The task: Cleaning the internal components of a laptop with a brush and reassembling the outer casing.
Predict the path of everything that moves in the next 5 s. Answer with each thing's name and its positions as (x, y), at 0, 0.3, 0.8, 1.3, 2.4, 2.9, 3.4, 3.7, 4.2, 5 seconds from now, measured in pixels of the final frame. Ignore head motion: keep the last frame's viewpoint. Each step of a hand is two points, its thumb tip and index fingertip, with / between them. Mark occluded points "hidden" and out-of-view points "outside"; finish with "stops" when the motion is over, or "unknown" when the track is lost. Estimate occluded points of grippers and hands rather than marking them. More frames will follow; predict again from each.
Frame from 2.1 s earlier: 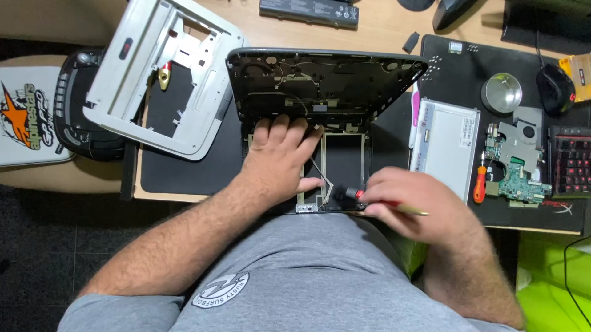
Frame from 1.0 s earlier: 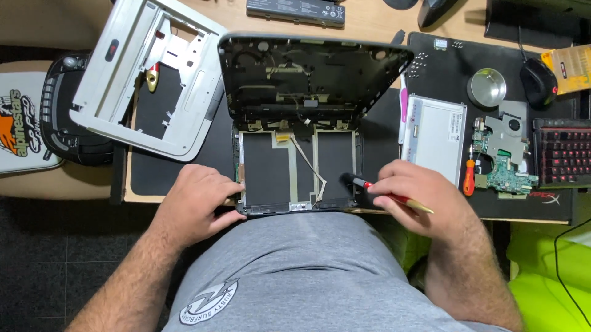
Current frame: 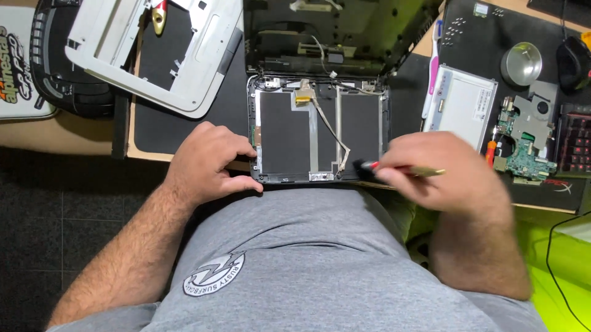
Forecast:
red-handled paintbrush: (388, 170) (320, 184) (369, 168) (328, 163) (293, 146) (297, 158) (293, 118) (361, 104) (409, 149) (361, 116)
left hand: (263, 194)/(252, 157) (264, 194)/(253, 161) (264, 193)/(252, 160) (262, 190)/(242, 154) (260, 182)/(236, 157) (261, 179)/(237, 158) (265, 185)/(255, 157) (263, 186)/(256, 152) (258, 165)/(250, 143) (273, 188)/(270, 138)
right hand: (379, 173)/(383, 179) (312, 198)/(306, 189) (361, 178)/(353, 178) (316, 173)/(312, 161) (284, 152)/(287, 155) (285, 167)/(288, 171) (279, 121)/(279, 114) (337, 105)/(342, 96) (400, 147)/(405, 141) (342, 118)/(347, 107)

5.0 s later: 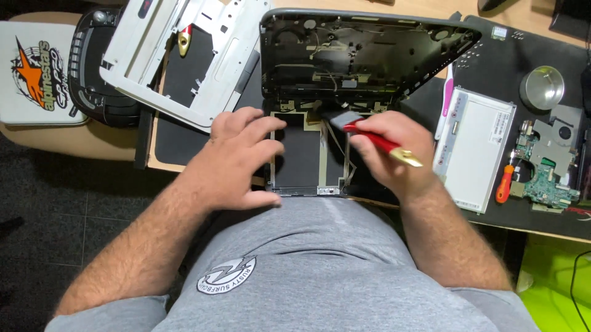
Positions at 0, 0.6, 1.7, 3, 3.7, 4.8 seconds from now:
red-handled paintbrush: (369, 135) (375, 131) (315, 117) (425, 165) (374, 203) (421, 211)
left hand: (280, 200)/(280, 152) (318, 185)/(313, 132) (314, 179)/(308, 135) (311, 166)/(317, 130) (311, 166)/(316, 130) (310, 184)/(311, 196)
right hand: (350, 136)/(356, 125) (358, 128)/(361, 123) (304, 114)/(308, 109) (411, 162)/(410, 163) (372, 211)/(361, 207) (411, 211)/(405, 210)

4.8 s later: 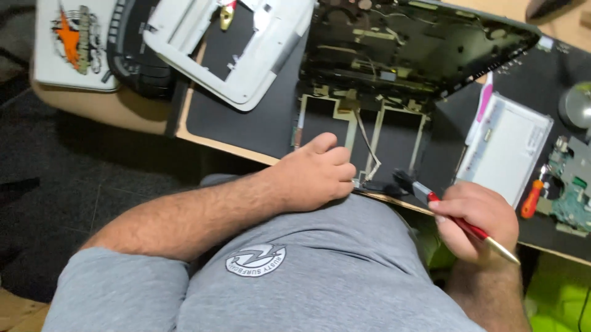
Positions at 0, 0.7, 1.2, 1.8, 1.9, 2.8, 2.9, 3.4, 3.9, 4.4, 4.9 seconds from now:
red-handled paintbrush: (448, 212) (439, 196) (436, 194) (545, 234) (565, 241) (558, 175) (562, 163) (570, 124) (564, 76) outside (416, 182)
black hinged laptop chassis: (368, 100) (368, 100) (371, 100) (397, 94) (399, 100) (430, 110) (427, 105) (427, 93) (407, 83) stops
left hand: (335, 173)/(335, 185) (314, 164)/(319, 119) outside outside/(313, 16) (287, 21)/(294, 53) (344, 193)/(339, 150) (344, 190)/(342, 149) (317, 165)/(294, 115) (313, 180)/(303, 139) (317, 161)/(315, 138) (314, 155)/(310, 145)
right hand: (437, 211)/(431, 210) (408, 211)/(414, 195) (404, 213)/(413, 192) (475, 236)/(531, 229) (493, 245)/(551, 240) (495, 170)/(555, 156) (505, 164)/(557, 146) (517, 134)/(563, 110) (521, 86)/(558, 56) outside (415, 190)/(406, 184)

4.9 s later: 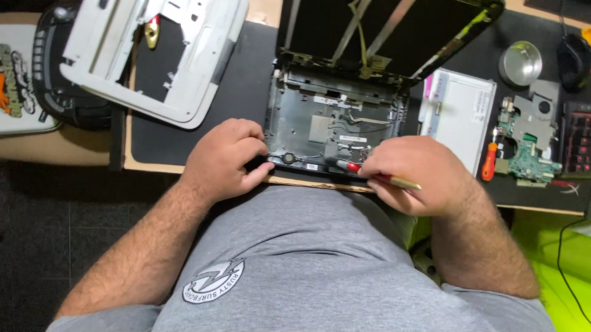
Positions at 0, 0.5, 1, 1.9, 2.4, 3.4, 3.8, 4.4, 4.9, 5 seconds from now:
red-handled paintbrush: (369, 172) (356, 170) (363, 173) (344, 151) (351, 155) (311, 99) (310, 112) (311, 122) (374, 90) (334, 86)
left hand: (270, 162)/(263, 153) (271, 160)/(265, 153) (283, 168)/(282, 151) (289, 166)/(282, 149) (281, 163)/(273, 137) (273, 163)/(260, 143) (273, 162)/(259, 152) (274, 162)/(260, 152) (276, 168)/(257, 155) (275, 169)/(257, 154)
right hand: (369, 181)/(361, 176) (347, 177)/(348, 179) (357, 175)/(352, 177) (346, 175)/(335, 157) (349, 165)/(336, 150) (297, 105)/(304, 110) (299, 113)/(302, 114) (296, 126)/(304, 118) (362, 87)/(363, 94) (326, 87)/(327, 89)

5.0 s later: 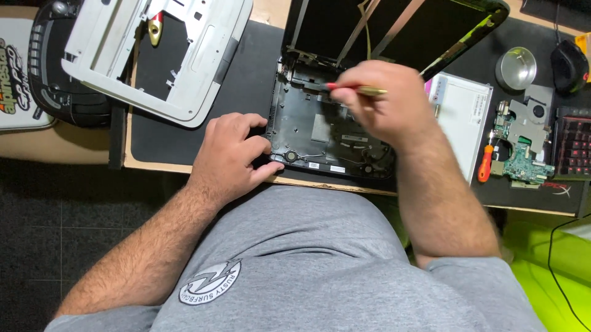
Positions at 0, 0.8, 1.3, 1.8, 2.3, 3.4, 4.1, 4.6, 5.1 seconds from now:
red-handled paintbrush: (342, 88) (425, 96) (381, 96) (370, 110) (435, 99) (336, 109) (379, 113) (479, 153) (432, 155)
right hand: (334, 88)/(333, 90) (415, 95)/(416, 100) (377, 96)/(375, 98) (364, 110)/(359, 112) (422, 90)/(419, 100) (331, 118)/(325, 110) (373, 120)/(365, 116) (483, 147)/(475, 150) (432, 151)/(424, 160)

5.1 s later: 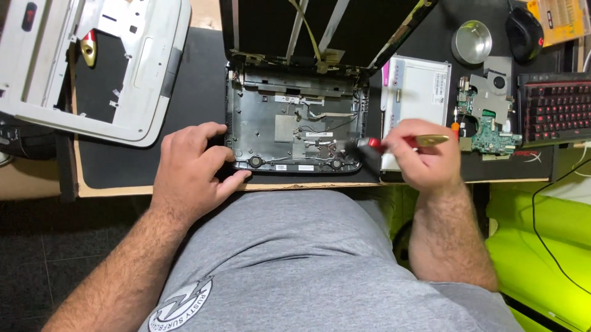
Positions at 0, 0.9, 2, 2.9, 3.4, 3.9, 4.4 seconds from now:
red-handled paintbrush: (392, 143) (474, 107) (381, 136) hidden hidden hidden (360, 171)
black hinged laptop chassis: (297, 70) (297, 70) (291, 75) (422, 125) (437, 127) (303, 111) (241, 86)
left hand: (245, 169)/(228, 159) (249, 177)/(228, 164) (201, 156)/(192, 119) (313, 121)/(324, 97) (330, 139)/(343, 128) (220, 202)/(229, 200) (192, 202)/(201, 184)
right hand: (393, 139)/(386, 149) (434, 151)/(448, 123) (358, 161)/(365, 135) (460, 182)/(451, 202) (483, 176)/(472, 191) (390, 95)/(391, 108) (346, 90)/(329, 87)

